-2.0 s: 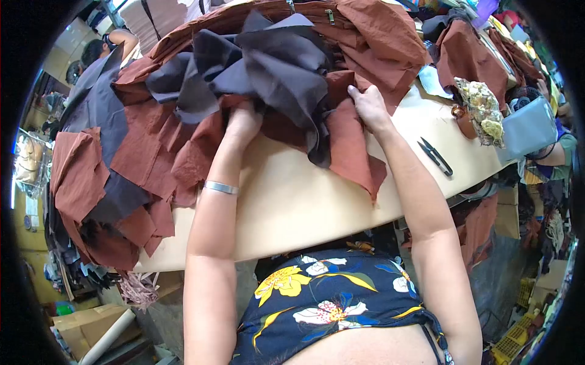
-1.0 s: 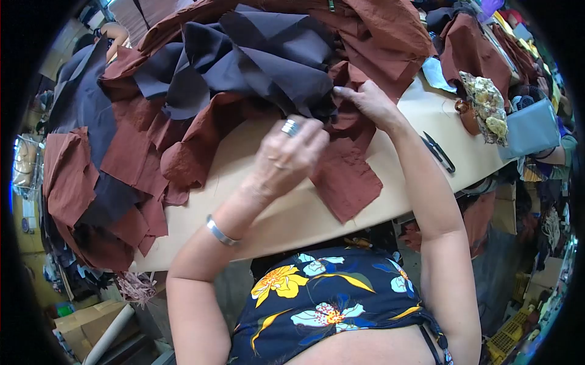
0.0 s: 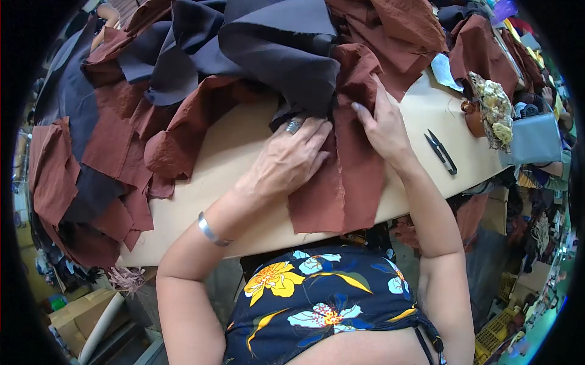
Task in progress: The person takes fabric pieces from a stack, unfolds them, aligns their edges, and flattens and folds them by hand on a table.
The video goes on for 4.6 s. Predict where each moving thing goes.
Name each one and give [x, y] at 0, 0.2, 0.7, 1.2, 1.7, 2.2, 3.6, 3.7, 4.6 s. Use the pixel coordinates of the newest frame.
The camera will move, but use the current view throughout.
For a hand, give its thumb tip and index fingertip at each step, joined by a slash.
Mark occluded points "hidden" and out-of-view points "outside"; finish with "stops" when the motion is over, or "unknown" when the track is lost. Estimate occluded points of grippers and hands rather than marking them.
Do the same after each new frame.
rust fabric piece with dark lining: [288, 82] [285, 78] [285, 86] [295, 93] [298, 95] [299, 93] [306, 101] stops
left hand: [327, 158]/[327, 124] [321, 138]/[306, 94] [318, 183]/[334, 169] [318, 197]/[339, 176] [321, 201]/[351, 177] [331, 199]/[353, 177] [328, 206]/[347, 178] [324, 176]/[343, 164] [316, 166]/[347, 150]
right hand: [357, 104]/[373, 72] [350, 90]/[350, 67] [367, 114]/[379, 74] [385, 173]/[397, 135] [391, 177]/[405, 140] [393, 161]/[401, 124] [370, 213]/[377, 198] [389, 155]/[404, 131] [382, 135]/[394, 102]

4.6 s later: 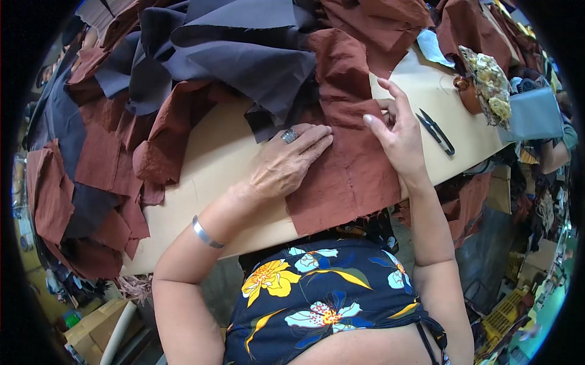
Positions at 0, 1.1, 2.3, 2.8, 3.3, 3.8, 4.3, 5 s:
left hand: [301, 157]/[331, 137] [304, 149]/[331, 126] [307, 140]/[323, 120] [304, 139]/[333, 129] [329, 73]/[322, 55] [323, 56]/[330, 54] [330, 55]/[333, 49] [304, 73]/[303, 65]
right hand: [369, 118]/[378, 82] [375, 119]/[366, 94] [354, 87]/[361, 50] [366, 87]/[367, 56] [342, 132]/[333, 106] [339, 131]/[331, 103] [334, 122]/[329, 93] [346, 186]/[343, 158]

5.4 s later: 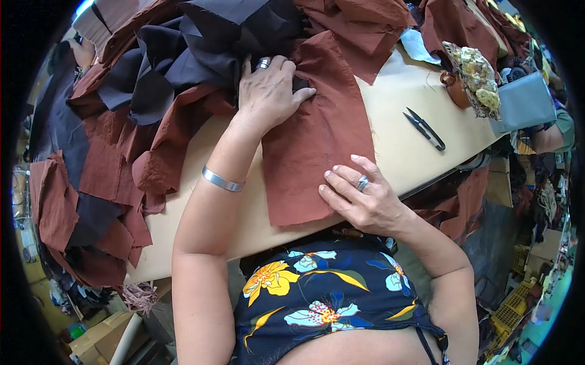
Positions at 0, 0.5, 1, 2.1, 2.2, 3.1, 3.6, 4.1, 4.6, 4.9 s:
rust fabric piece with dark lining: [270, 96] [269, 99] [267, 96] [259, 93] [259, 93] [254, 97] [247, 121] [230, 123] [241, 131] [238, 139]
left hand: [309, 89]/[288, 72] [314, 95]/[295, 70] [313, 85]/[300, 71] [306, 119]/[295, 71] [307, 121]/[294, 70] [296, 102]/[296, 72] [319, 145]/[312, 132] [323, 169]/[328, 138] [164, 171]/[170, 162] [159, 185]/[150, 167]
right hand: [336, 209]/[327, 189] [342, 208]/[337, 197] [339, 209]/[332, 197] [313, 111]/[320, 98] [309, 109]/[316, 90] [334, 180]/[321, 167] [325, 134]/[309, 121] [170, 125]/[156, 110] [319, 34]/[328, 35] [347, 125]/[347, 88]

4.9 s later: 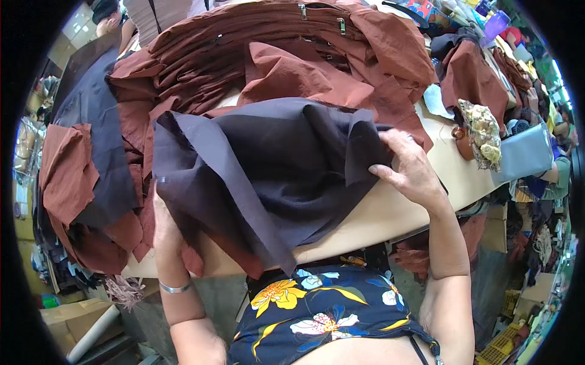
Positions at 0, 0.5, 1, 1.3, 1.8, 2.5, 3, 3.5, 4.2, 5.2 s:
rust fabric piece with dark lining: [274, 164] [262, 170] [260, 126] [261, 120] [257, 130] [245, 126] [248, 126] [241, 108] outside [315, 7]
left hand: [188, 189]/[181, 170] [241, 231]/[236, 207] [172, 78]/[167, 56] [225, 164]/[216, 138] [231, 178]/[216, 159] [112, 128]/[118, 120] [224, 217]/[219, 196] [153, 174]/[149, 158] outside [46, 154]/[49, 161]
right hand: [374, 170]/[378, 138] [360, 192]/[355, 164] [384, 32]/[380, 22] [318, 171]/[310, 150] [344, 123]/[326, 103] [312, 138]/[307, 133] [305, 190]/[291, 173] [361, 87]/[333, 56] unknown

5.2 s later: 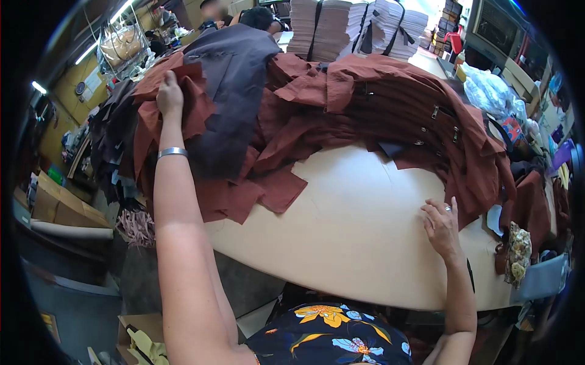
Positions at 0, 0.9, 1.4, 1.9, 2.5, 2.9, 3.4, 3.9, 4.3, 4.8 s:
rust fabric piece with dark lining: [229, 109] [339, 194] [343, 201] [351, 208] [352, 208] [361, 218] [357, 216] [353, 216] [356, 214] [364, 213]
left hand: [168, 73]/[163, 81] [396, 204]/[397, 198] [407, 216]/[417, 212] [354, 140]/[350, 134] [367, 135]/[361, 133] [366, 134]/[373, 134] [358, 137]/[365, 138] [369, 139]/[376, 138] [368, 138]/[374, 134] [358, 141]/[365, 139]
right hand: [427, 220]/[425, 209] [423, 226]/[427, 204] [421, 215]/[419, 211] [421, 222]/[419, 223] [423, 222]/[422, 221] [402, 226]/[404, 217] outside/[384, 362] [392, 274]/[396, 252] [430, 205]/[425, 203] [439, 205]/[453, 191]

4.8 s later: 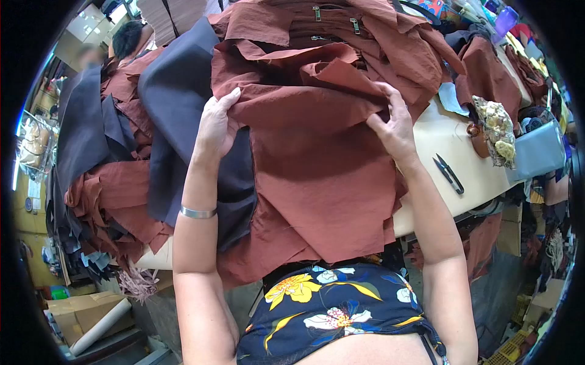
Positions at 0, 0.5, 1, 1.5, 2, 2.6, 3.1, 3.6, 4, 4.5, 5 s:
rust fabric piece with dark lining: [270, 164] [268, 165] [273, 163] [267, 169] [269, 160] [187, 171] [298, 114] [305, 114] [305, 116] [301, 115] [306, 109]
left hand: [230, 91]/[238, 84] [225, 89]/[234, 84] [162, 113]/[178, 105] [200, 105]/[219, 100] [174, 69]/[168, 54] [147, 136]/[153, 118] [289, 157]/[290, 128] [285, 195]/[300, 190] [313, 219]/[326, 207] [312, 200]/[326, 188] [331, 184]/[337, 167]
right hand: [366, 109]/[377, 85] [341, 102]/[350, 78] [387, 85]/[383, 85] [335, 148]/[354, 95] [322, 175]/[316, 165] [307, 97]/[272, 123] [408, 93]/[395, 94] [372, 127]/[377, 107] [369, 115]/[355, 100] [352, 112]/[354, 78] [359, 98]/[350, 70]

